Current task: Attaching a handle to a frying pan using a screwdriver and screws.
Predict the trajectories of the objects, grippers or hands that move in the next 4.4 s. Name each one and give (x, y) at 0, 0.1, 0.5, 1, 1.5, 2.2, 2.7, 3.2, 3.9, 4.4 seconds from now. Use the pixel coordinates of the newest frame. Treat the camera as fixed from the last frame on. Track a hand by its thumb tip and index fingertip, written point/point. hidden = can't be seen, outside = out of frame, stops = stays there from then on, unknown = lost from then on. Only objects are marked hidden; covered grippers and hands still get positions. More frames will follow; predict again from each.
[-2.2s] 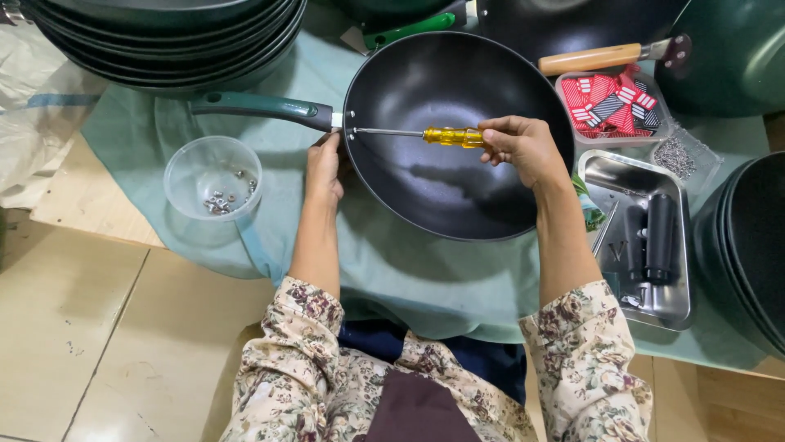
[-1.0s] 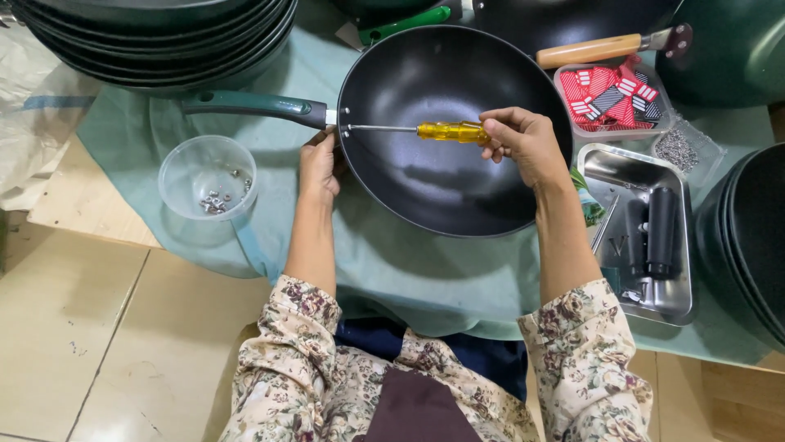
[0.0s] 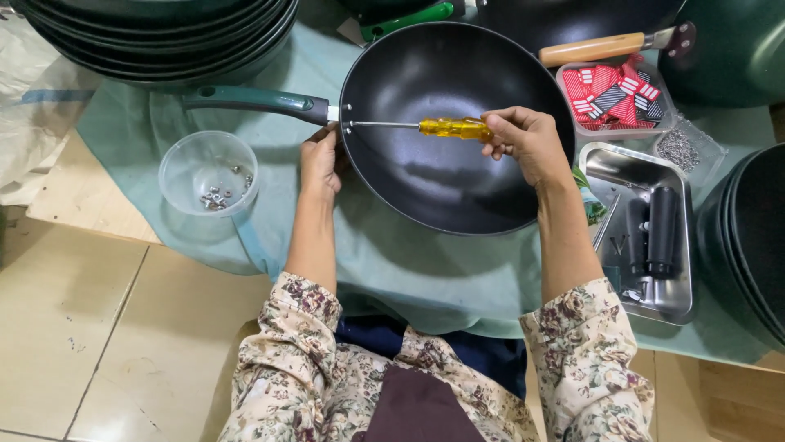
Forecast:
right hand: (486, 121)/(484, 115) (484, 122)/(483, 112) (484, 121)/(482, 118) (483, 124)/(480, 123) (487, 125)/(483, 125) (485, 137)/(485, 125) (482, 135)/(482, 126) stops

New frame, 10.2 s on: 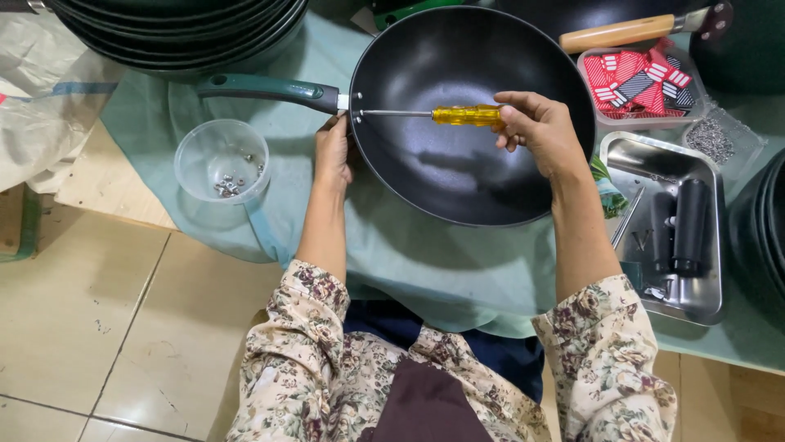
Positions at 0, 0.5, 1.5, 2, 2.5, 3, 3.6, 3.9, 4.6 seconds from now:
right hand: (501, 112)/(498, 97) (494, 115)/(494, 98) (497, 109)/(493, 101) (498, 117)/(498, 93) (502, 102)/(495, 98) (501, 107)/(496, 96) (494, 121)/(488, 116) (491, 130)/(485, 121) (495, 134)/(492, 116)

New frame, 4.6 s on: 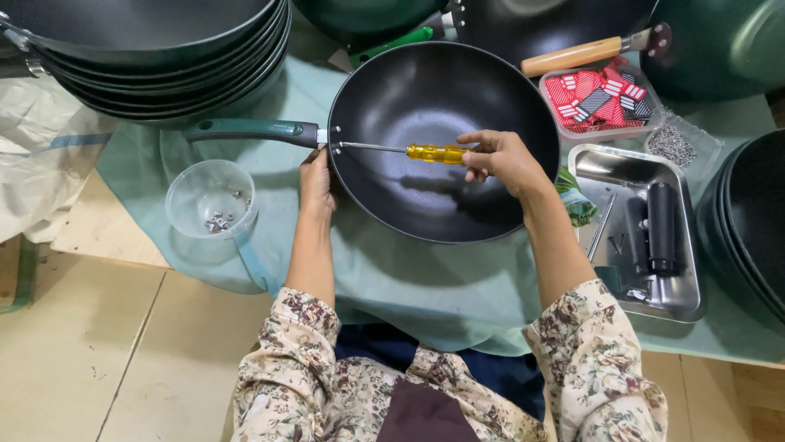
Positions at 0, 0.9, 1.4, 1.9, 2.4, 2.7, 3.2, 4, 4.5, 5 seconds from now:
right hand: (464, 159)/(461, 142) (462, 145)/(461, 139) (459, 136)/(457, 137) (459, 134)/(454, 133) (460, 136)/(456, 132) (460, 142)/(457, 129) (460, 142)/(457, 128) (463, 131)/(458, 129) (465, 133)/(459, 128) (462, 145)/(457, 130)

